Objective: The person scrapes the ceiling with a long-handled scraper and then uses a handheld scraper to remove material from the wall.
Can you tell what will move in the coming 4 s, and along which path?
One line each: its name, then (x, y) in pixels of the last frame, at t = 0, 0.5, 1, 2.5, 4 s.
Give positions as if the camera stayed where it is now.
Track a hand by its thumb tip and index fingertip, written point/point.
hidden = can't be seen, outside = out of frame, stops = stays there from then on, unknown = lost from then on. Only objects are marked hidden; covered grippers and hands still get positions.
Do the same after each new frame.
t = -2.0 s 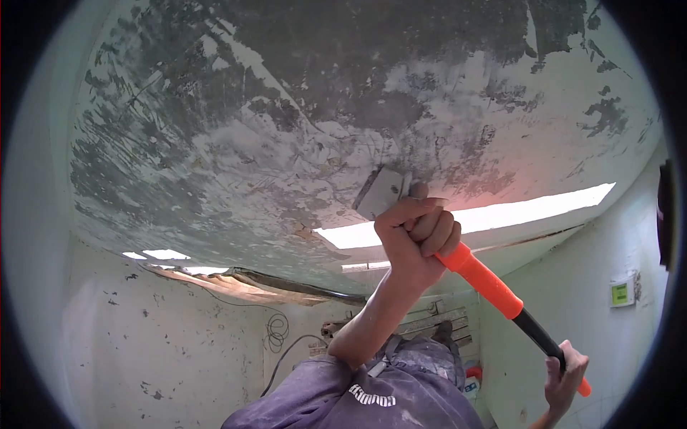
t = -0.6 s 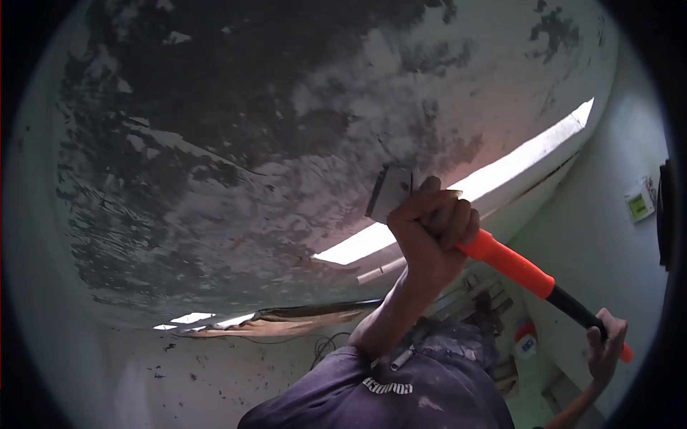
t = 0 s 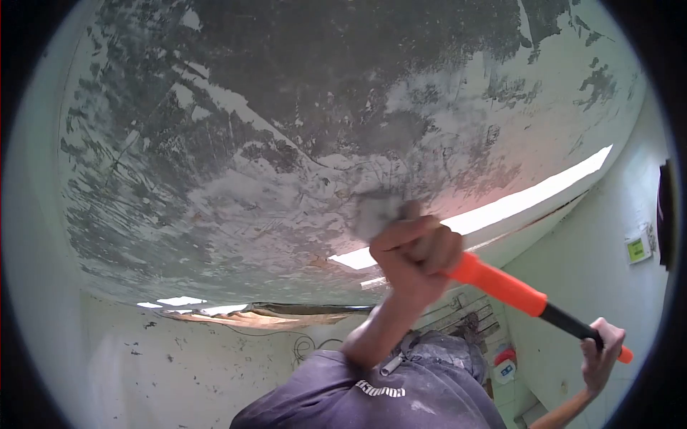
orange and black long-handled scraper: (502, 285) (512, 290) (518, 285) (546, 285) (496, 311)
left hand: (417, 223)/(402, 246) (429, 222)/(415, 247) (430, 212)/(410, 240) (488, 182)/(461, 220) (418, 198)/(408, 237)
right hand: (590, 338)/(598, 346) (590, 345)/(596, 355) (595, 343)/(604, 349) (597, 351)/(595, 359) (558, 372)/(554, 380)

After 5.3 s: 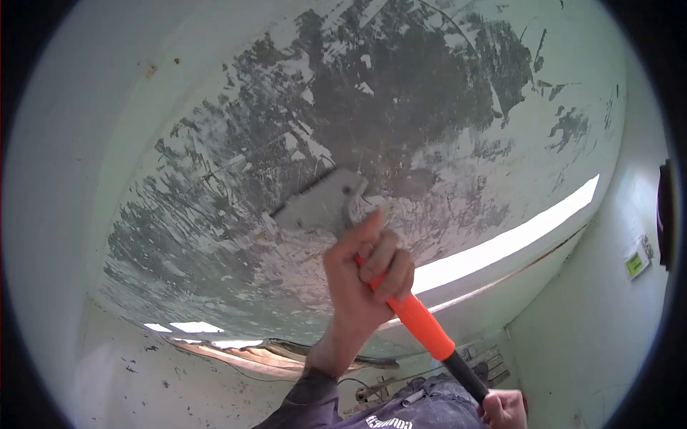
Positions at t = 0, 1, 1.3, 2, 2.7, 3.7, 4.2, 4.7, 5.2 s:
orange and black long-handled scraper: (423, 325) (488, 307) (489, 308) (499, 310) (508, 306) (506, 307) (511, 303) (504, 308) (504, 305)
left hand: (368, 216)/(358, 252) (488, 214)/(477, 244) (488, 207)/(481, 236) (492, 200)/(486, 232) (512, 209)/(505, 236) (523, 224)/(510, 246) (527, 221)/(513, 241) (508, 229)/(500, 247) (511, 218)/(504, 236)
right hand: (494, 393)/(491, 412) (509, 374)/(493, 397) (510, 379)/(492, 401) (516, 386)/(501, 413) (521, 376)/(501, 400) (512, 373)/(494, 393) (520, 366)/(500, 390) (518, 371)/(501, 395) (515, 370)/(496, 395)

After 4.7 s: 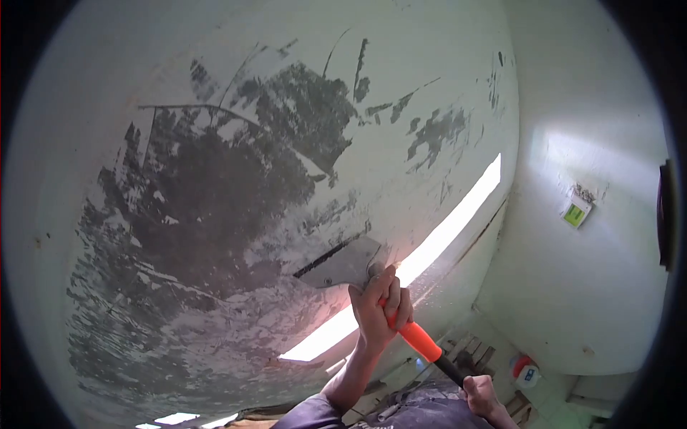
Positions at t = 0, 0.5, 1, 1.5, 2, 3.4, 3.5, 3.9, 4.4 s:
orange and black long-handled scraper: (419, 339) (417, 336) (421, 333) (425, 338) (431, 336) (438, 327) (438, 325) (435, 332) (429, 328)
left hand: (385, 275)/(380, 297) (383, 265)/(379, 287) (392, 258)/(388, 281) (392, 279)/(385, 300) (398, 282)/(391, 301) (408, 270)/(403, 292) (409, 270)/(404, 292) (412, 274)/(407, 294) (412, 261)/(405, 284)
right hand: (469, 379)/(466, 400) (465, 380)/(461, 401) (467, 377)/(461, 400) (476, 378)/(473, 398) (482, 377)/(480, 396) (487, 360)/(487, 381) (486, 361)/(484, 380) (477, 369)/(472, 388) (466, 366)/(463, 388)

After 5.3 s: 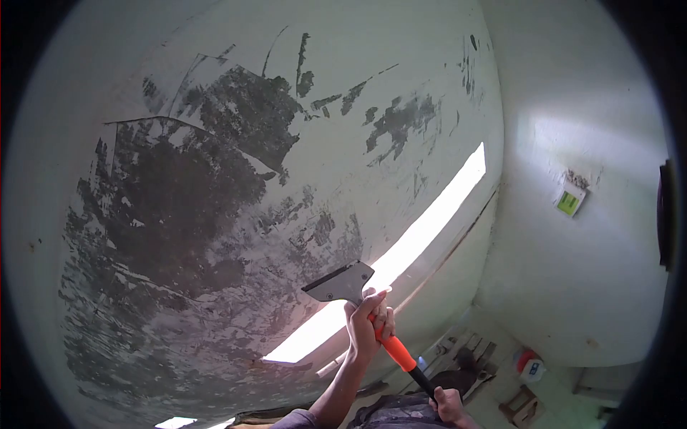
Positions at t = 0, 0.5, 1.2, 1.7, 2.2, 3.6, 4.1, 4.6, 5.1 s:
orange and black long-handled scraper: (396, 350) (393, 351) (391, 360) (383, 362) (401, 353) (425, 313) (400, 354) (410, 328) (399, 352)
left hand: (379, 294)/(370, 315) (388, 288)/(377, 309) (387, 303)/(379, 318) (373, 310)/(368, 322) (393, 301)/(395, 310) (435, 266)/(425, 279) (402, 312)/(393, 325) (416, 285)/(405, 294) (406, 307)/(393, 321)
right hand: (439, 390)/(432, 409) (430, 395)/(423, 417) (428, 401)/(420, 422) (418, 400)/(411, 417) (434, 393)/(427, 412) (456, 367)/(441, 395) (430, 397)/(426, 400) (437, 388)/(427, 404) (425, 394)/(417, 411)

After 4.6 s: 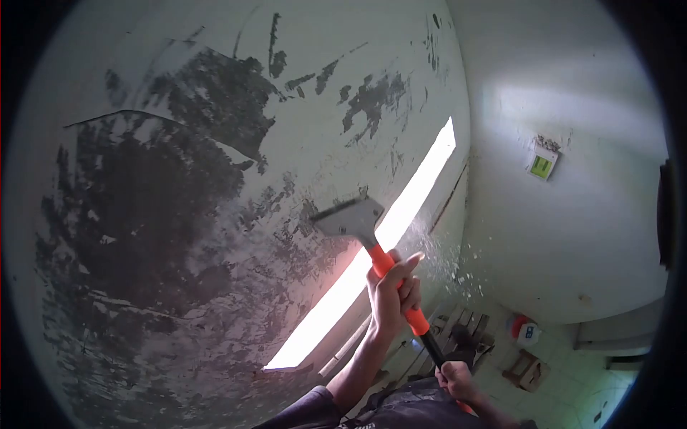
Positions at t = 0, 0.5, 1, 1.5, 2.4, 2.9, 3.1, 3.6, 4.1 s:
orange and black long-handled scraper: (410, 309) (401, 335) (416, 295) (419, 314) (427, 299) (434, 264) (433, 291) (446, 247) (442, 245)
left hand: (411, 262)/(402, 274) (402, 287)/(392, 304) (420, 244)/(411, 257) (413, 259)/(404, 273) (412, 247)/(402, 269) (413, 207)/(404, 230) (409, 245)/(401, 263) (417, 199)/(411, 227) (404, 188)/(400, 210)
right hand: (448, 364)/(440, 382) (436, 373)/(432, 391) (453, 351)/(443, 372) (463, 359)/(456, 379) (483, 342)/(482, 363) (486, 321)/(489, 342) (490, 335)/(492, 348) (510, 295)/(515, 321) (495, 306)/(504, 318)

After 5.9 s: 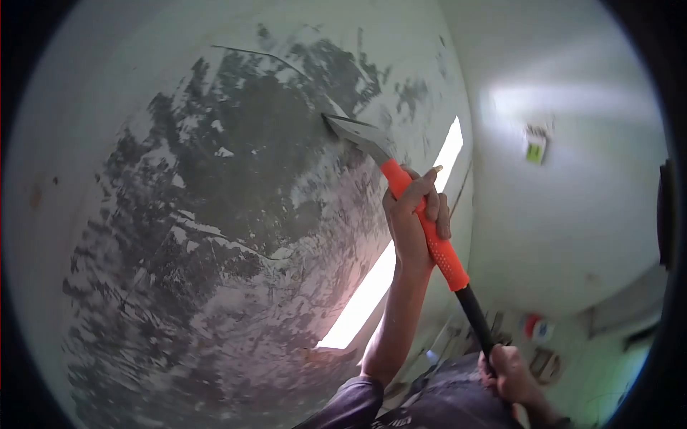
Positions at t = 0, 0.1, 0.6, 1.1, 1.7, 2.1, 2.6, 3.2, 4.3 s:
orange and black long-handled scraper: (438, 245) (428, 284) (441, 259) (457, 230) (486, 167) (484, 138) (489, 116) (497, 119) (502, 74)
left hand: (426, 191)/(421, 201) (422, 207)/(420, 211) (432, 166)/(424, 184) (448, 142)/(440, 156) (459, 114)/(451, 125) (463, 89)/(462, 94) (467, 79)/(470, 78) (469, 62)/(468, 60) (473, 41)/(473, 45)
right hand: (490, 363)/(487, 373) (492, 371)/(477, 395) (512, 360)/(488, 396) (525, 331)/(496, 377) (541, 315)/(519, 367) (549, 264)/(531, 313) (565, 225)/(546, 262) (573, 197)/(567, 226) (575, 174)/(572, 209)

